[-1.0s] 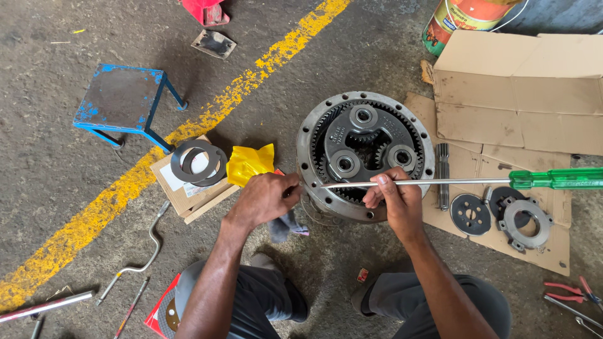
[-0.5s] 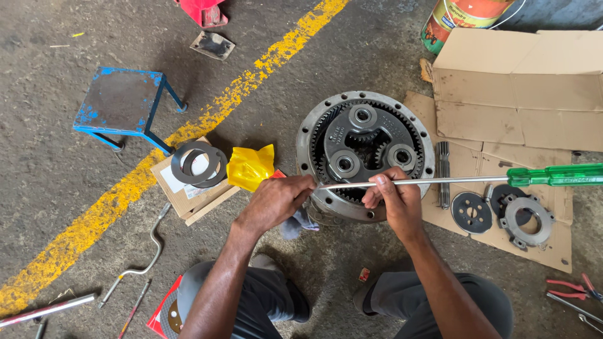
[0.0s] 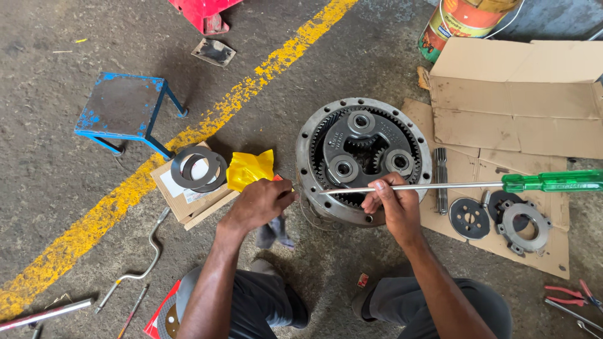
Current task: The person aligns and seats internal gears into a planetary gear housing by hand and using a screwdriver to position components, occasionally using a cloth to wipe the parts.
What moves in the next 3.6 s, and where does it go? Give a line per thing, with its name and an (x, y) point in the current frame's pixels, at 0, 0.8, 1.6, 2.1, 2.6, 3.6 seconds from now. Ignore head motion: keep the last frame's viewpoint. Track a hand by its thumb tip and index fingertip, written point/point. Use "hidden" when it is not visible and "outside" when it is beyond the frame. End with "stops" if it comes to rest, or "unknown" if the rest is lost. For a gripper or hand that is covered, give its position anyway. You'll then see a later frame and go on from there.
long screwdriver with green handle: (468, 186) (472, 198) (472, 211) (481, 204) (487, 201) (498, 200)
grey-blue patterned cloth: (273, 232) (269, 228) (278, 190) (299, 205) (285, 194) (300, 206)
left hand: (296, 197)/(291, 199) (279, 189)/(277, 186) (275, 172)/(282, 157) (293, 188)/(306, 173) (324, 224)/(345, 211) (302, 181)/(309, 174)
right hand: (381, 183)/(372, 189) (376, 192)/(368, 194) (372, 195)/(365, 196) (393, 185)/(384, 185) (399, 179)/(390, 180) (406, 177)/(396, 177)

